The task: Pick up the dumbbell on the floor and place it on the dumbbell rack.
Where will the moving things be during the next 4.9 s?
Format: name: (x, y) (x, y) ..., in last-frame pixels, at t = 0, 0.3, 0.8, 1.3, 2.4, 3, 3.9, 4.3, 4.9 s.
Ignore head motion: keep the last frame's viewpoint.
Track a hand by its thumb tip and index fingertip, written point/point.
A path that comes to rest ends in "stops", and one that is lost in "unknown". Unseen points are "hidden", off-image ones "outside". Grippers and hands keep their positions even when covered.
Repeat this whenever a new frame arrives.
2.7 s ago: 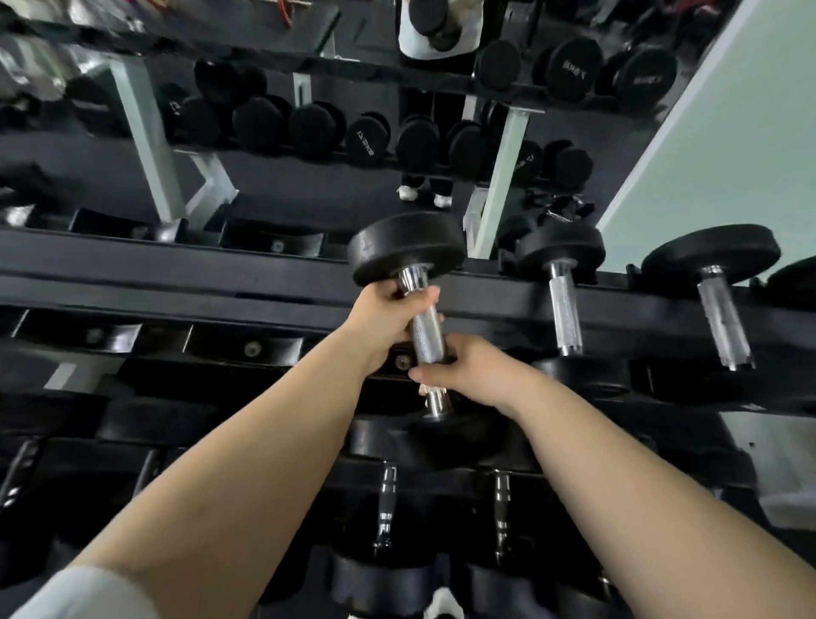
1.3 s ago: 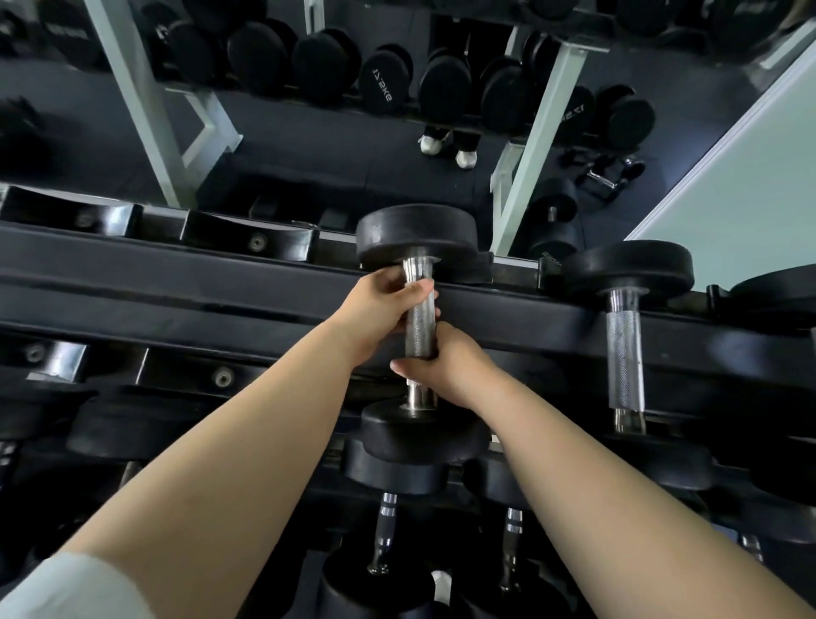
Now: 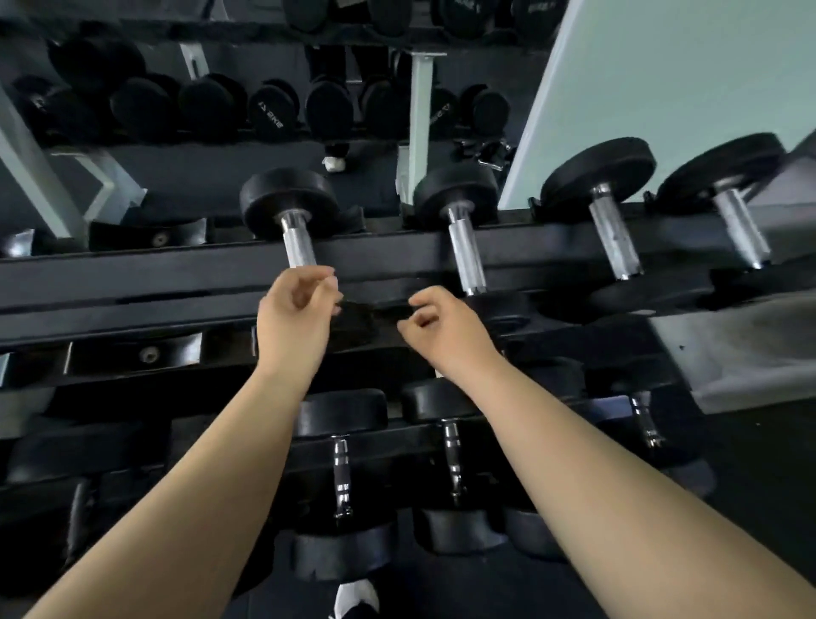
black 2.5 kg dumbbell with thin heads: (693, 609) (693, 609) (693, 609) (685, 604) outside outside (163, 361) (97, 267) (83, 269)
left hand: (327, 274)/(336, 270) (594, 508)/(610, 519) outside (677, 606)/(670, 576) outside outside (209, 395)/(185, 381) (144, 303)/(126, 291) (136, 310)/(123, 297)
right hand: (394, 318)/(404, 301) (681, 557)/(666, 532) outside (701, 610)/(692, 603) (685, 606)/(692, 600) outside/(690, 594) (134, 344)/(153, 312) (88, 256)/(131, 234) (90, 264)/(127, 244)

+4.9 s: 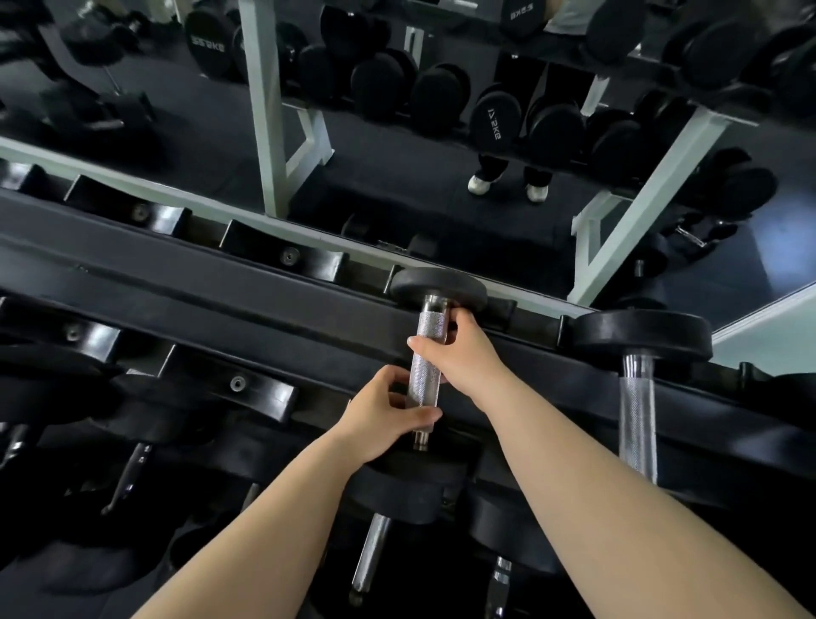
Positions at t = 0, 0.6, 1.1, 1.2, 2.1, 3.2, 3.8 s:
black 2.5 kg dumbbell with thin heads: (427, 366) (485, 423) hidden hidden hidden hidden hidden
left hand: (440, 411)/(425, 385) (531, 470)/(563, 495) outside outside outside outside outside
right hand: (406, 337)/(428, 310) (578, 488)/(575, 459) outside outside outside outside outside

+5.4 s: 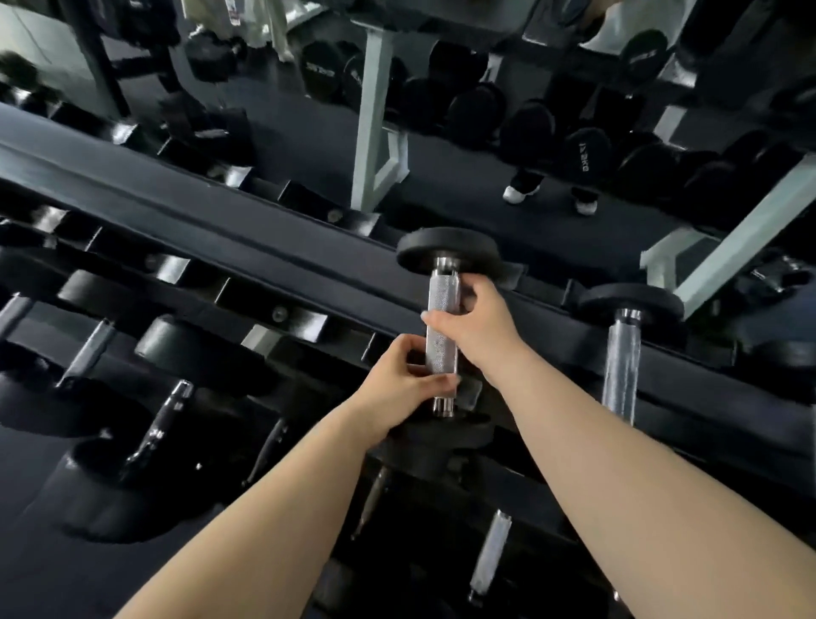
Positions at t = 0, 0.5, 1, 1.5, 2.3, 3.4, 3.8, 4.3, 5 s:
black 2.5 kg dumbbell with thin heads: (442, 334) (443, 306) (444, 306) (447, 299) stops
left hand: (459, 376)/(445, 351) (454, 337)/(443, 313) (453, 329)/(443, 312) (518, 345)/(534, 348) outside outside outside outside outside
right hand: (421, 310)/(441, 275) (427, 282)/(450, 259) (428, 281)/(454, 264) (532, 358)/(540, 337) unknown

